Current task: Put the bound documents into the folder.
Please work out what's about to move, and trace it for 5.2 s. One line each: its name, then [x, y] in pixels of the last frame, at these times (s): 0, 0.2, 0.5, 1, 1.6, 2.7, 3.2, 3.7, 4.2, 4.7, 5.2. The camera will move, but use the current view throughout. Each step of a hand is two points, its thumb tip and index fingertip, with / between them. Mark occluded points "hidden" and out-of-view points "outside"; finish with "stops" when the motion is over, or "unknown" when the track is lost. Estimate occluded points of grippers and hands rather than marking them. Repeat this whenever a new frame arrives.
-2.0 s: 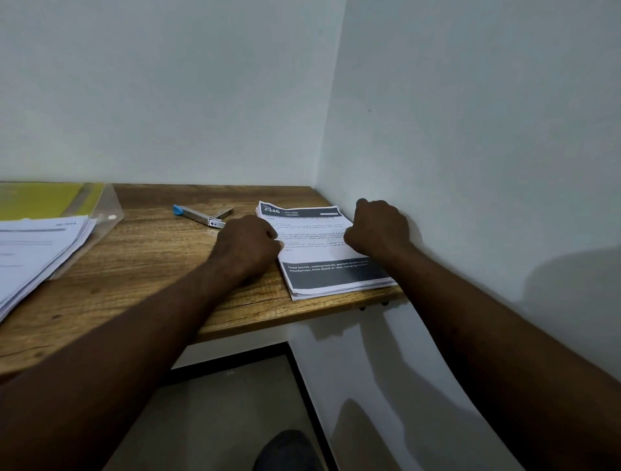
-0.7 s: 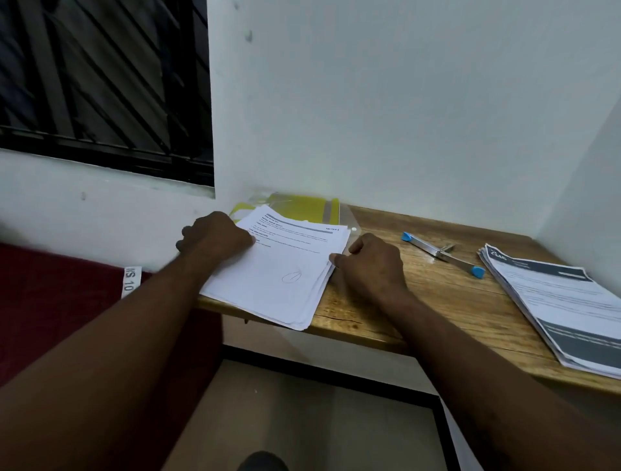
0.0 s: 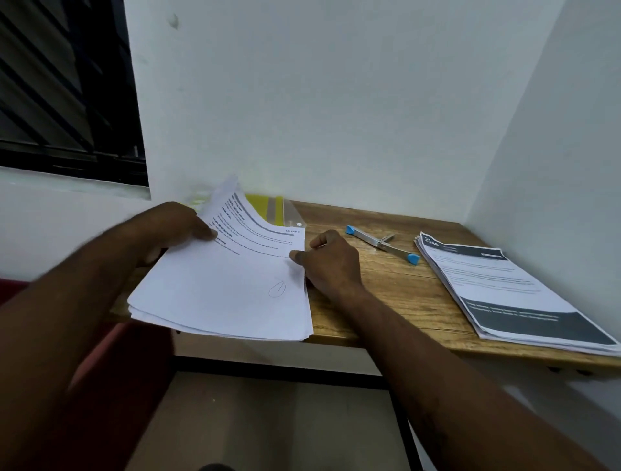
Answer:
white printed paper stack with a circled mark: [238, 272] [248, 256] [283, 238] [360, 158] [355, 184] [434, 201] [437, 223] [433, 240] [434, 230] [447, 211] [447, 216]
left hand: [211, 242]/[208, 239] [221, 223]/[228, 215] [253, 203]/[256, 199] [325, 180]/[326, 172] [328, 219]/[323, 226] [389, 208]/[391, 219] [393, 229]/[395, 237] [392, 199]/[396, 203] [394, 180]/[396, 191] [387, 178]/[402, 179] [393, 193]/[398, 201]
right hand: [292, 253]/[310, 248] [300, 243]/[318, 244] [319, 245]/[312, 233] [381, 175]/[385, 166] [372, 219]/[375, 220] [454, 243]/[451, 231] [470, 244]/[464, 232] [470, 258]/[461, 246] [486, 199]/[472, 198] [508, 195]/[493, 195] [531, 139]/[537, 126]

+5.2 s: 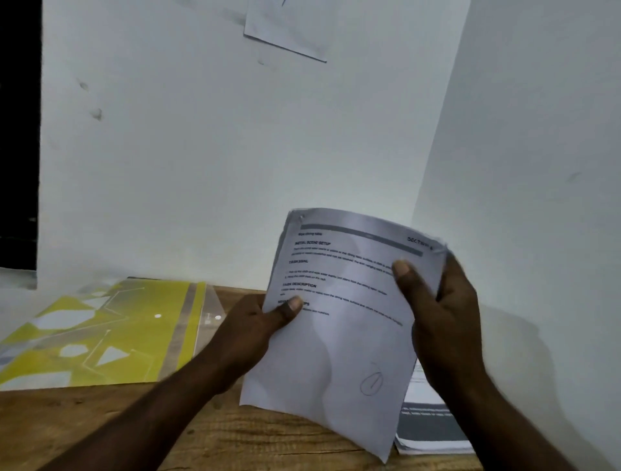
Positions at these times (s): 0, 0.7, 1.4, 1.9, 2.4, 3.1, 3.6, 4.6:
left hand: [298, 297]/[307, 302] [280, 243]/[277, 219] [283, 216]/[294, 190] [284, 213]/[293, 189] [282, 215]/[291, 199] [281, 213]/[286, 199] [282, 211]/[287, 194] [281, 208]/[288, 190]
right hand: [403, 259]/[407, 246] [425, 240]/[415, 224] [421, 239]/[412, 219] [423, 241]/[413, 224] [425, 238]/[411, 224] [434, 244]/[429, 234] [437, 243]/[433, 236] [439, 248]/[430, 228]

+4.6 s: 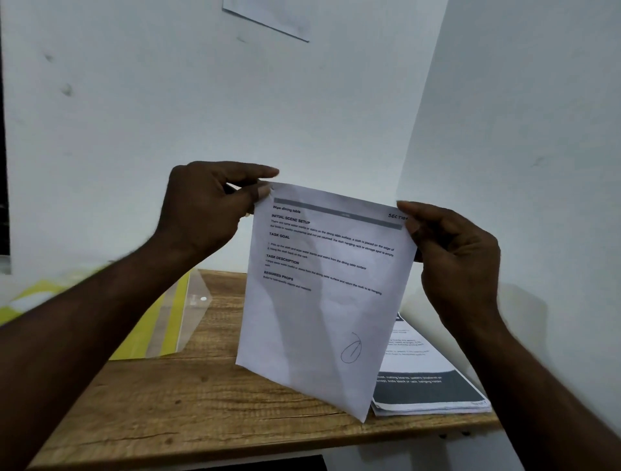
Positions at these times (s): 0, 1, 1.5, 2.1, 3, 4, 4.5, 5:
white printed paper stack with a circled mark: [322, 293] [327, 296] [325, 297] [327, 327] [333, 343] [336, 352] [329, 349] [330, 346]
metal stapler with blue tips: hidden hidden hidden hidden [265, 302] [265, 302] [303, 275] [338, 250]
left hand: [264, 184]/[270, 167] [265, 190]/[269, 173] [262, 188]/[267, 174] [283, 207]/[286, 197] [358, 249]/[355, 248] [336, 273]/[334, 278] [332, 273]/[330, 277] [329, 270]/[329, 274]
right hand: [415, 224]/[406, 204] [415, 222]/[411, 204] [413, 219]/[408, 203] [406, 234]/[402, 219] [385, 249]/[383, 236] unknown

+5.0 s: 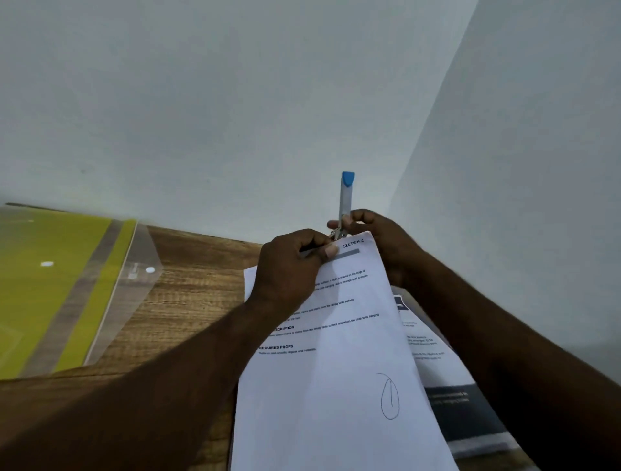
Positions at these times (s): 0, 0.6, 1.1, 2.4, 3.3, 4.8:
white printed paper stack with a circled mark: [328, 350] [328, 356] [328, 353] [339, 356] [336, 354] [333, 359]
metal stapler with blue tips: [344, 218] [388, 225] [408, 254] [396, 243] [392, 230] [396, 228]
right hand: [337, 227]/[338, 228] [393, 194]/[398, 201] [384, 222]/[371, 224] [371, 250]/[370, 239] [367, 249]/[366, 236] [378, 251]/[369, 239]

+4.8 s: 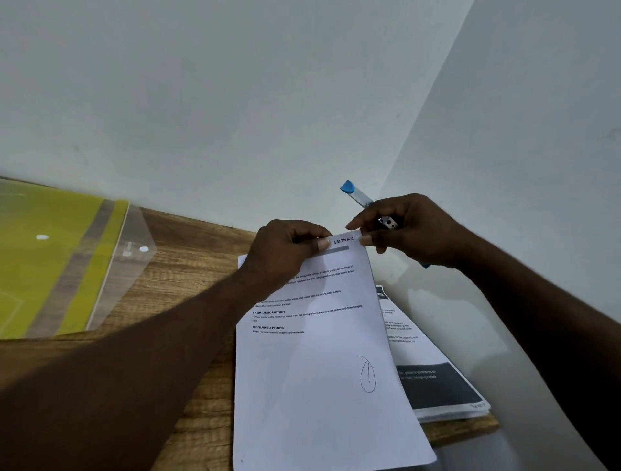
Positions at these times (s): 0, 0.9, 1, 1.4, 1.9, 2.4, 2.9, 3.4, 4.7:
metal stapler with blue tips: [382, 219] [379, 219] [380, 222] [378, 229] [400, 217] [385, 186] [397, 230] [405, 242] [416, 240]
left hand: [326, 240]/[328, 236] [331, 242]/[332, 236] [342, 245]/[340, 237] [334, 243]/[334, 239] [331, 243]/[330, 239] [330, 244]/[328, 238] [328, 243]/[328, 238] [327, 244]/[327, 239] [254, 239]/[254, 233]
right hand: [365, 240]/[357, 229] [358, 238]/[355, 226] [357, 239]/[355, 228] [361, 235]/[350, 211] [410, 237]/[404, 213] [393, 198]/[385, 220] [401, 230]/[385, 226] [389, 234]/[386, 239] [379, 248]/[381, 244]

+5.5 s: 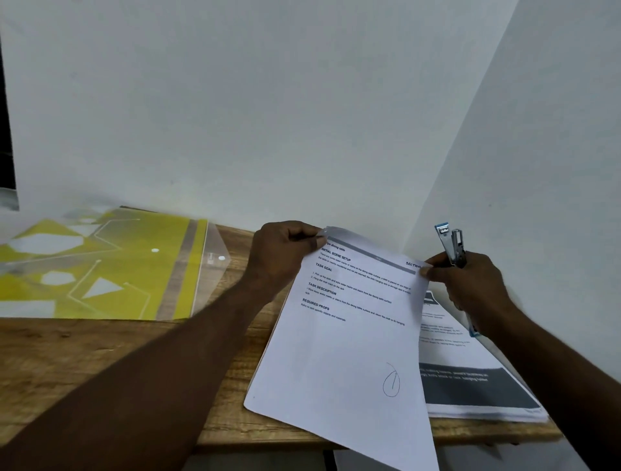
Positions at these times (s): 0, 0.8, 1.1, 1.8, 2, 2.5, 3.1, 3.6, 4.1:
white printed paper stack with a circled mark: [354, 332] [352, 339] [352, 339] [345, 336] [341, 337] [339, 338] [337, 336] stops
metal stapler with blue tips: [458, 260] [382, 239] [360, 227] [358, 224] [360, 222] [364, 225] [366, 229] [368, 229] [364, 235]
right hand: [424, 268]/[426, 269] [363, 249]/[368, 235] [344, 232]/[355, 235] [333, 234]/[334, 227] [331, 232]/[333, 222] [334, 239]/[335, 235] [334, 235]/[337, 235] [335, 232]/[335, 227] [338, 233]/[338, 236]

